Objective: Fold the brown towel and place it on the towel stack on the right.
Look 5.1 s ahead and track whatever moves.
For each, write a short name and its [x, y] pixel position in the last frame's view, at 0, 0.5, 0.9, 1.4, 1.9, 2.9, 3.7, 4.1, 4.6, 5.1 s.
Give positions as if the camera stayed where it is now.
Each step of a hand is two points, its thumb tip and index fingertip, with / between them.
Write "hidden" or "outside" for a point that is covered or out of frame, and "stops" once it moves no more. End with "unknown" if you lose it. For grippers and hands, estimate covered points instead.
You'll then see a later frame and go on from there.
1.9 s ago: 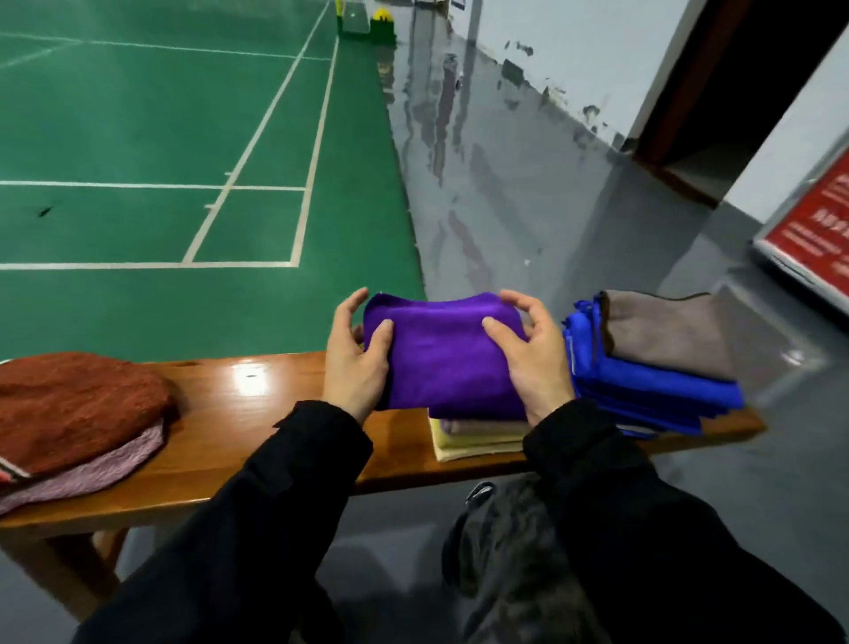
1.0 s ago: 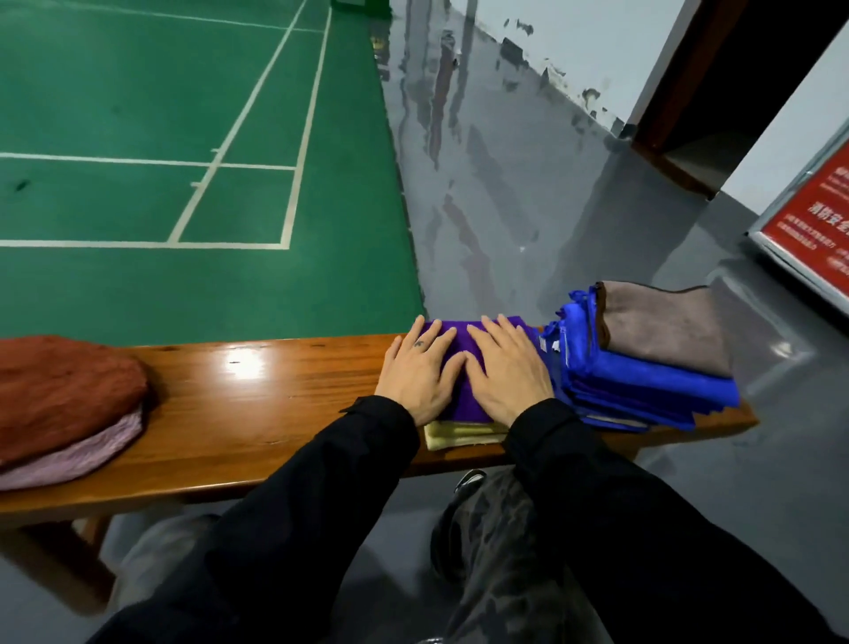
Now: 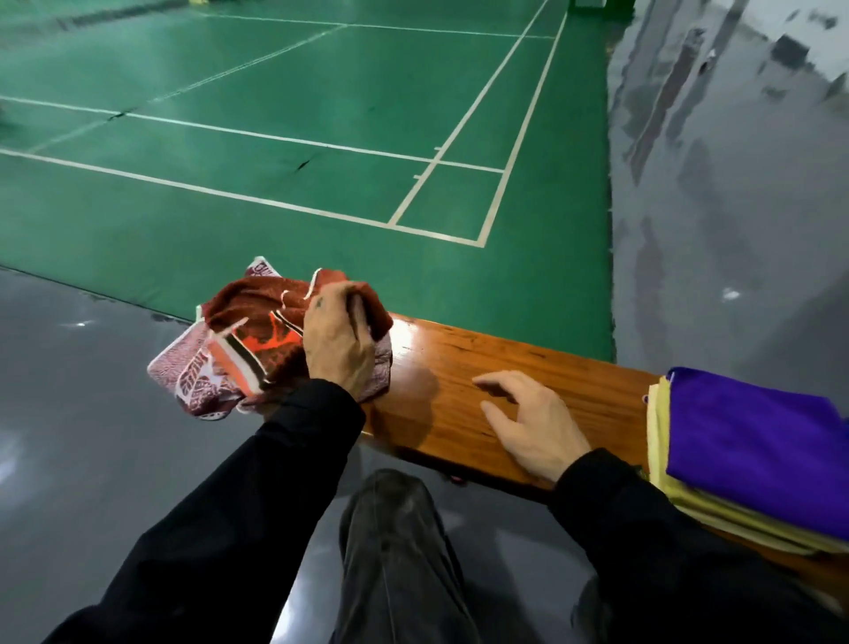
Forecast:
brown towel with orange trim: [285, 325] [514, 367] [652, 404] [603, 441] [580, 434] [576, 471] [599, 400] [584, 375] [581, 393] [521, 364]
left hand: [354, 298]/[360, 299] [441, 232]/[459, 240] [612, 374]/[608, 280] [601, 292]/[618, 313] [575, 304]/[572, 289] [513, 324]/[548, 345] [461, 312]/[487, 305] [435, 269]/[454, 263] [387, 232]/[379, 283] [427, 283]/[386, 243]
right hand: [484, 402]/[472, 382] [533, 333]/[528, 343] [634, 232]/[625, 221] [649, 398]/[561, 406] [572, 401]/[534, 408] [618, 373]/[568, 380] [730, 258]/[686, 259] [748, 243]/[719, 251] [773, 267]/[754, 272] [595, 290]/[669, 257]

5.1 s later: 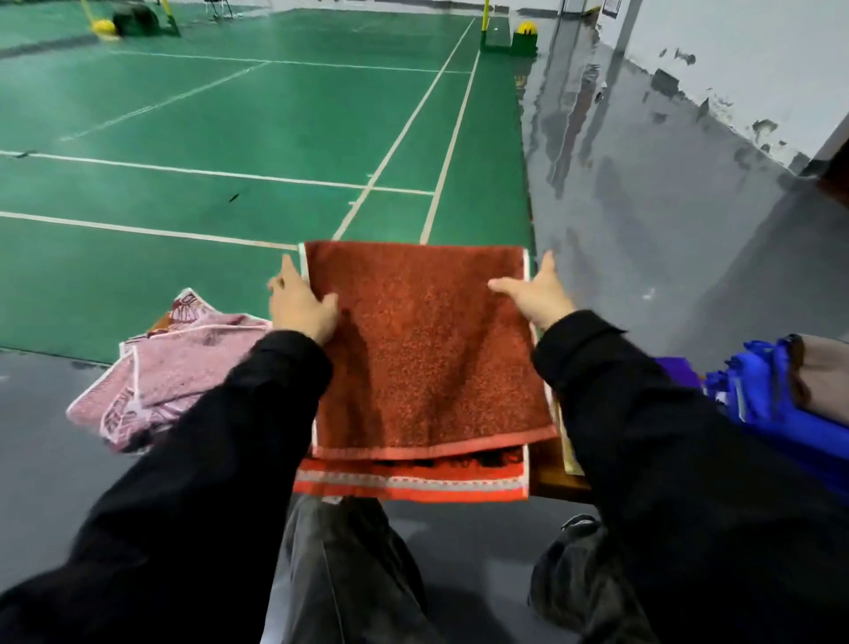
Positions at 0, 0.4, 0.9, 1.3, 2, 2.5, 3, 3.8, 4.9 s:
brown towel with orange trim: [422, 359] [411, 409] [436, 404] [434, 406] [426, 403] [417, 420] [411, 425] [416, 419] [401, 354]
left hand: [339, 299]/[298, 268] [373, 499]/[375, 439] [422, 482]/[413, 403] [373, 467]/[384, 445] [334, 422]/[349, 409] [320, 505]/[334, 494] [333, 422]/[305, 423] [325, 408]/[321, 410] [267, 381]/[278, 369]
right hand: [481, 291]/[539, 259] [466, 482]/[463, 439] [484, 462]/[492, 422] [511, 440]/[496, 413] [501, 408]/[479, 391] [466, 522]/[468, 505] [484, 432]/[523, 431] [502, 417]/[512, 412] [536, 392]/[519, 373]

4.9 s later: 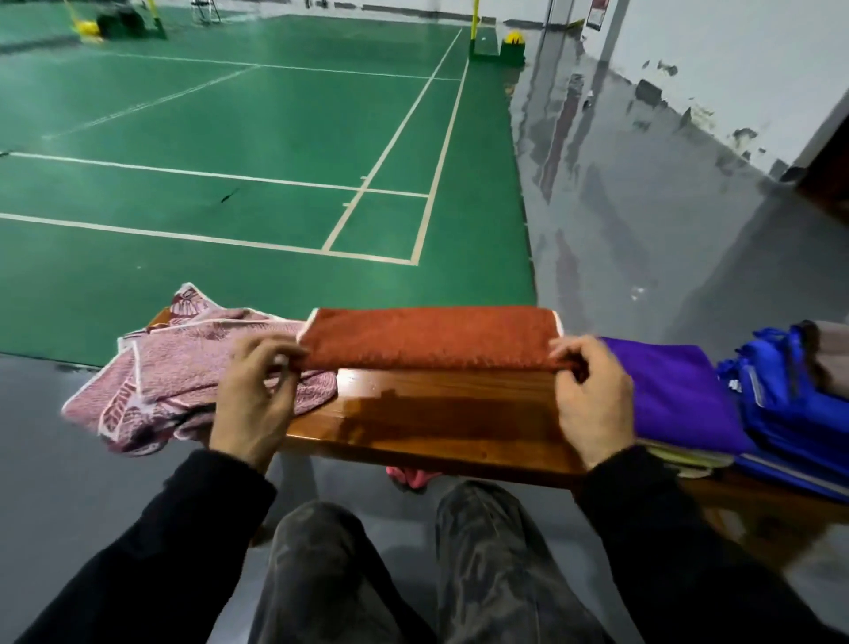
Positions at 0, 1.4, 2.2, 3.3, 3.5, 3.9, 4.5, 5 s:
brown towel with orange trim: [430, 340] [438, 416] [439, 419] [497, 424] [498, 409] [488, 420] [481, 419] [482, 410]
left hand: [291, 369]/[303, 356] [346, 370]/[330, 364] [345, 404]/[334, 419] [494, 379]/[482, 376] [530, 401]/[516, 400] [467, 417]/[439, 396] [487, 480]/[475, 415] [441, 415]/[429, 380]
right hand: [567, 379]/[551, 359] [517, 384]/[528, 362] [527, 394]/[515, 389] [561, 380]/[531, 379] [557, 380]/[537, 376] [519, 404]/[531, 389] [508, 417]/[524, 397] [510, 363]/[487, 334]

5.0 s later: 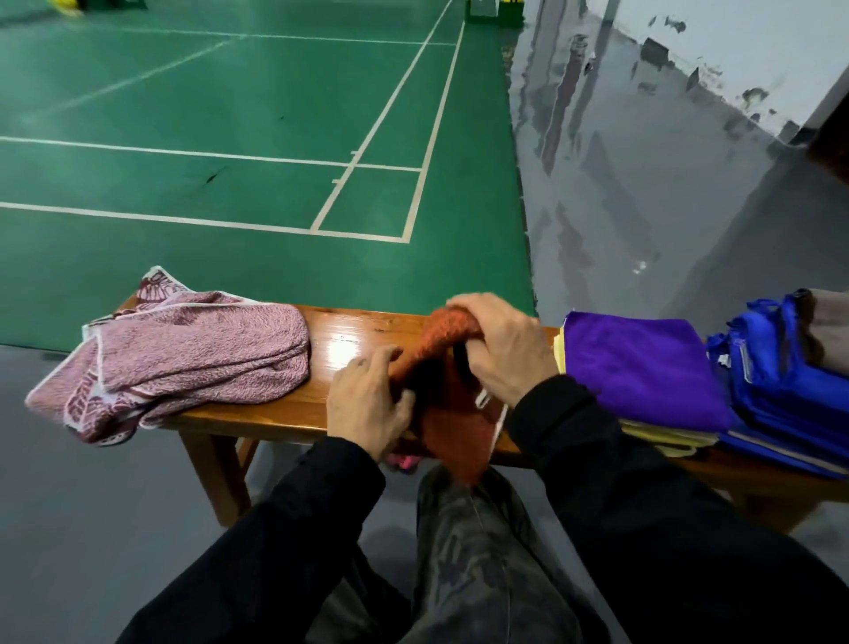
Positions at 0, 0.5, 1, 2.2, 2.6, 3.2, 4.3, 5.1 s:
brown towel with orange trim: [448, 385] [421, 221] [407, 259] [394, 384] [400, 378] [394, 384] [453, 374] [454, 378]
left hand: [406, 391]/[395, 353] [318, 252]/[323, 232] [276, 297]/[293, 263] [303, 336]/[305, 330] [321, 344]/[309, 325] [345, 396]/[332, 364] [427, 333]/[418, 310] [437, 374]/[408, 378]
right hand: [475, 334]/[452, 303] [523, 196]/[508, 140] [531, 282]/[519, 217] [474, 336]/[479, 338] [474, 333]/[485, 321] [421, 386]/[428, 349] [507, 346]/[526, 318] [494, 386]/[517, 357]

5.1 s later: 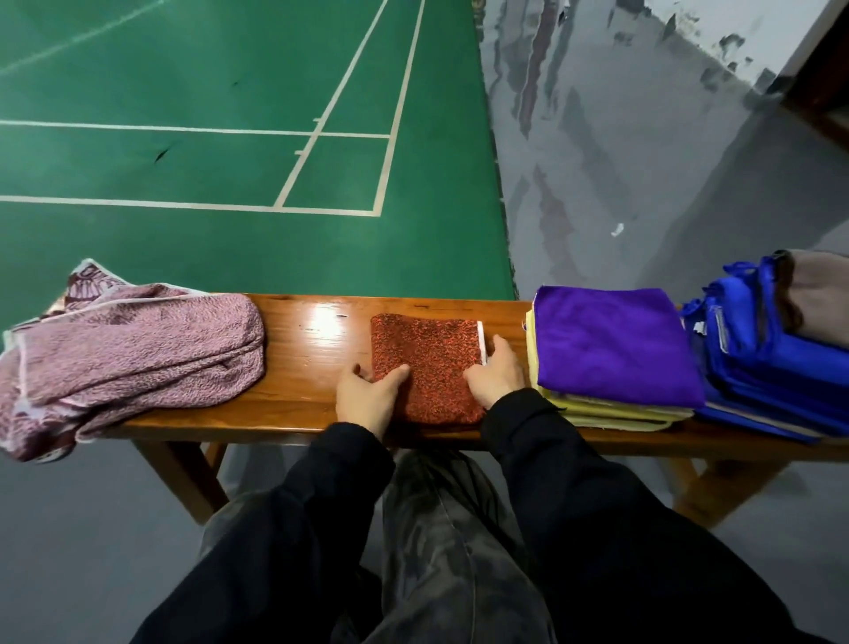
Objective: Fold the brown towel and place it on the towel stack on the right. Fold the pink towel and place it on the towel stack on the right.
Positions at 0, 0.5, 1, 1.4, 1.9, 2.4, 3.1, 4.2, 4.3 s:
brown towel with orange trim: [427, 368] [448, 296] [608, 324] [611, 316] [631, 321] stops
pink towel with leaf pattern: [130, 359] [130, 359] [130, 359] [130, 359] [84, 368] [45, 376] [267, 363] [289, 381] [300, 363]
left hand: [406, 367]/[377, 372] [446, 281]/[437, 257] [615, 336]/[563, 282] [592, 307]/[574, 278] [251, 352]/[240, 328] [212, 333]/[215, 325] [283, 311]/[317, 304] [330, 264]/[264, 207] [351, 291]/[316, 225]
right hand: [469, 375]/[492, 341] [486, 284]/[461, 289] [662, 298]/[702, 257] [607, 297]/[605, 279] [363, 356]/[352, 339] [297, 399]/[292, 369] [361, 303]/[337, 291] [368, 256]/[347, 263] [361, 235]/[339, 240]

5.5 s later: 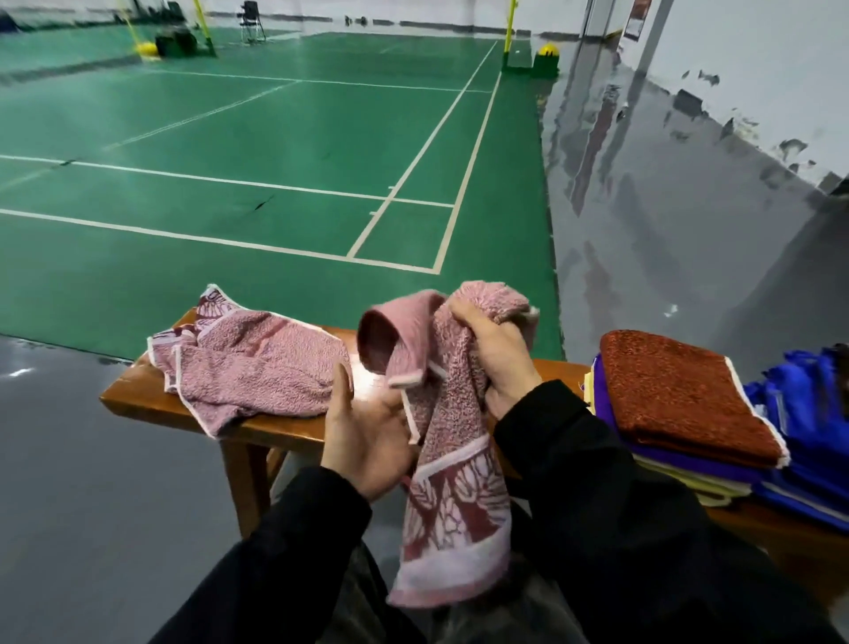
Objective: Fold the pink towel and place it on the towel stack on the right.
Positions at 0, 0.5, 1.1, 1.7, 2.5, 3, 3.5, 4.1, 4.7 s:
pink towel with leaf pattern: [458, 412] [424, 388] [437, 350] [427, 315] [447, 406] [449, 405] [447, 406] [458, 419] [436, 403]
left hand: [356, 360]/[436, 382] [344, 305]/[382, 316] [303, 269]/[309, 292] [280, 257]/[281, 251] [382, 471]/[384, 442] [363, 468]/[363, 434] [388, 475]/[392, 443] [381, 481]/[383, 440] [401, 425]/[386, 410]
right hand: [445, 303]/[437, 318] [501, 300]/[491, 304] [561, 247]/[555, 257] [561, 251]/[568, 232] [490, 462]/[480, 416] [528, 466]/[521, 435] [531, 450]/[533, 437] [513, 432]/[511, 422] [496, 362]/[498, 351]

